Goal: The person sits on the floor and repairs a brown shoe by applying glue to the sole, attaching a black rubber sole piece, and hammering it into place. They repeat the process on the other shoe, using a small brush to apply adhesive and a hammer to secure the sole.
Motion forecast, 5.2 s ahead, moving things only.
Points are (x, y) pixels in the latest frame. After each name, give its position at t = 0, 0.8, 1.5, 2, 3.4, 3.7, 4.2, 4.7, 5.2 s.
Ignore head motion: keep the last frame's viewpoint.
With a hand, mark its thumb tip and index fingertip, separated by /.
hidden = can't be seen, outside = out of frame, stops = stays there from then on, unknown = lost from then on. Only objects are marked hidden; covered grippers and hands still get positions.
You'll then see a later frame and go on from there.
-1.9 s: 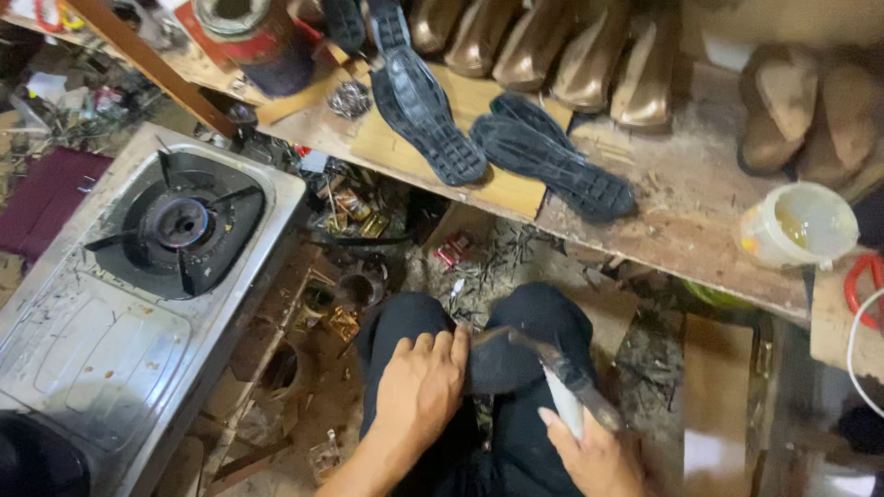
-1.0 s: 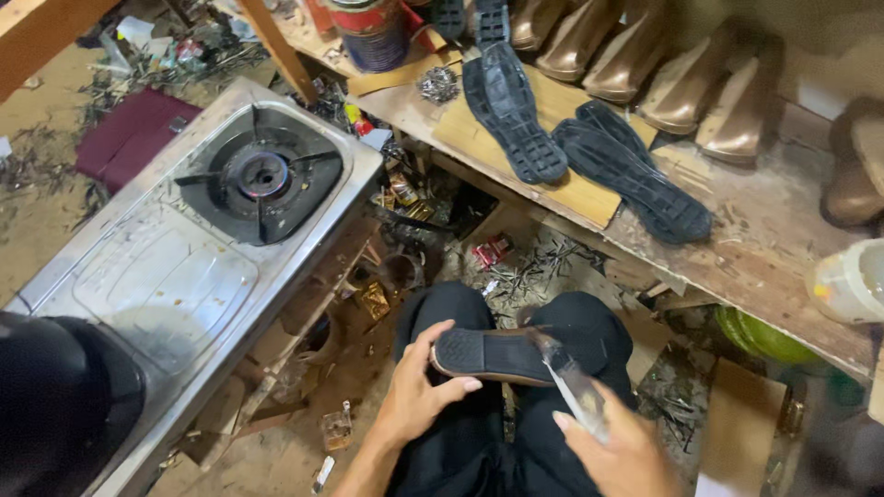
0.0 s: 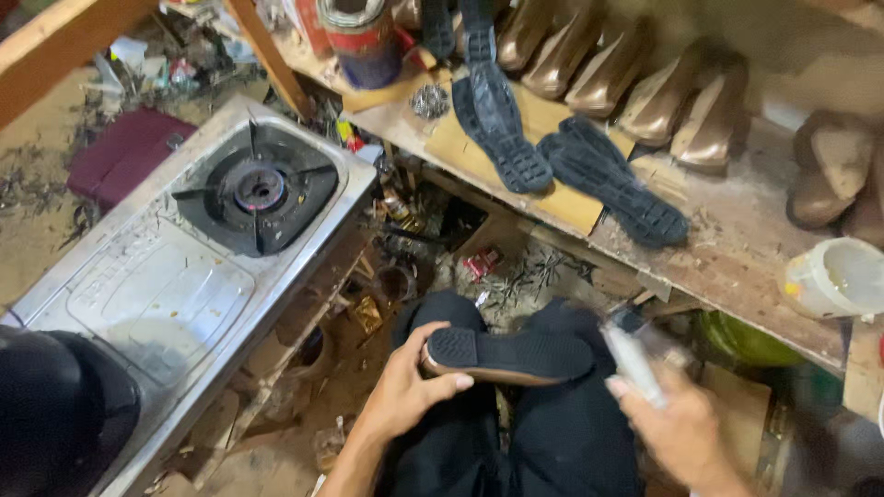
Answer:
bronze-brown shoe with black sole: (506, 356) (491, 438) (507, 437) (510, 439) (482, 451) (481, 453) (490, 452) (515, 466) (539, 458)
hammer with white-wrapped handle: (628, 359) (718, 291) (624, 458) (635, 456) (593, 480) (588, 484) (684, 370) (718, 297) (724, 307)
left hand: (467, 378)/(451, 324) (510, 476)/(491, 390) (524, 382)/(535, 380) (535, 401)/(545, 394) (428, 449)/(459, 392) (435, 442)/(458, 390) (462, 456)/(484, 407) (515, 455)/(531, 428) (550, 464)/(552, 428)
right hand: (625, 394)/(645, 373) (715, 324)/(740, 306) (610, 410)/(587, 393) (587, 420)/(602, 448) (542, 494)/(542, 426) (543, 490)/(538, 435) (655, 366)/(665, 319) (691, 283)/(694, 253) outside

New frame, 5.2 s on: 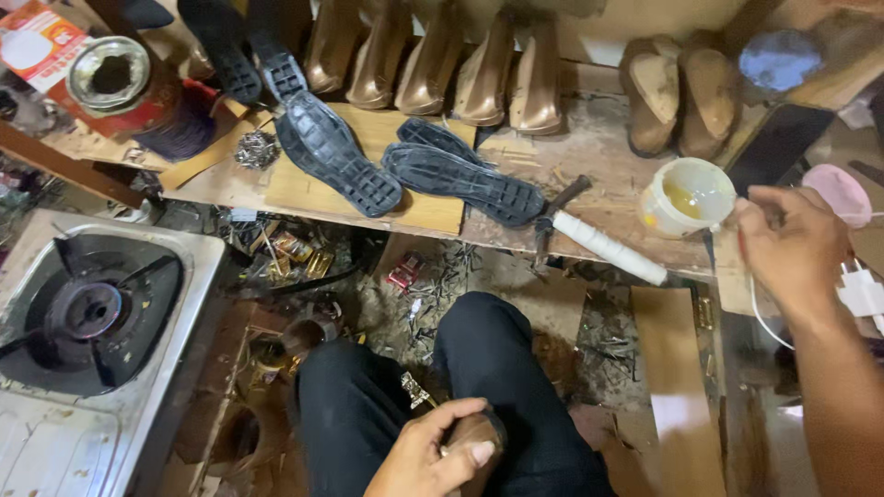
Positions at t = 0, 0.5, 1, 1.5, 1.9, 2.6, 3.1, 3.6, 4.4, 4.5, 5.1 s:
bronze-brown shoe with black sole: (472, 449) (461, 448) (423, 453) (415, 464) (422, 440) (459, 414) (459, 414) (455, 414) (461, 415) stops
thin glue applicator: hidden hidden hidden hidden (761, 196) (686, 188) (682, 193) (727, 196) (517, 402) (514, 406) (507, 413)
left hand: (480, 452)/(480, 413) (459, 435)/(465, 400) (418, 428)/(427, 396) (410, 460)/(414, 405) (426, 460)/(417, 394) (448, 431)/(426, 361) (447, 429)/(424, 363) (444, 432)/(421, 364) (476, 435)/(440, 363) (479, 436)/(443, 363) (491, 438)/(452, 361)
right hand: (741, 207)/(754, 198) (687, 236)/(711, 224) (693, 240)/(716, 234) (707, 221)/(718, 216) (756, 194)/(758, 191) (676, 186)/(679, 183) (676, 190)/(678, 182) (727, 186)/(737, 184) (532, 406)/(543, 390) (527, 410)/(537, 396) (522, 429)/(518, 418)

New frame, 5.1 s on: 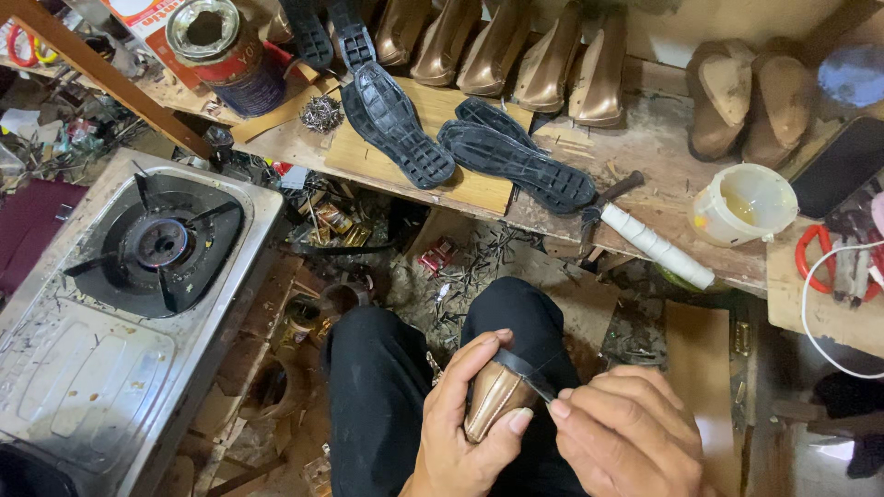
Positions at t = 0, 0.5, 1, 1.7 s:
bronze-brown shoe with black sole: (499, 393) (500, 390) (489, 385) (448, 364)
thin glue applicator: (546, 393) (546, 392) (584, 386) (739, 278)
left hand: (524, 417)/(494, 338) (523, 417)/(494, 338) (500, 406)/(476, 331) (358, 367)/(389, 344)
right hand: (557, 412)/(559, 398) (562, 416)/(565, 401) (607, 407)/(610, 392) (740, 281)/(747, 275)

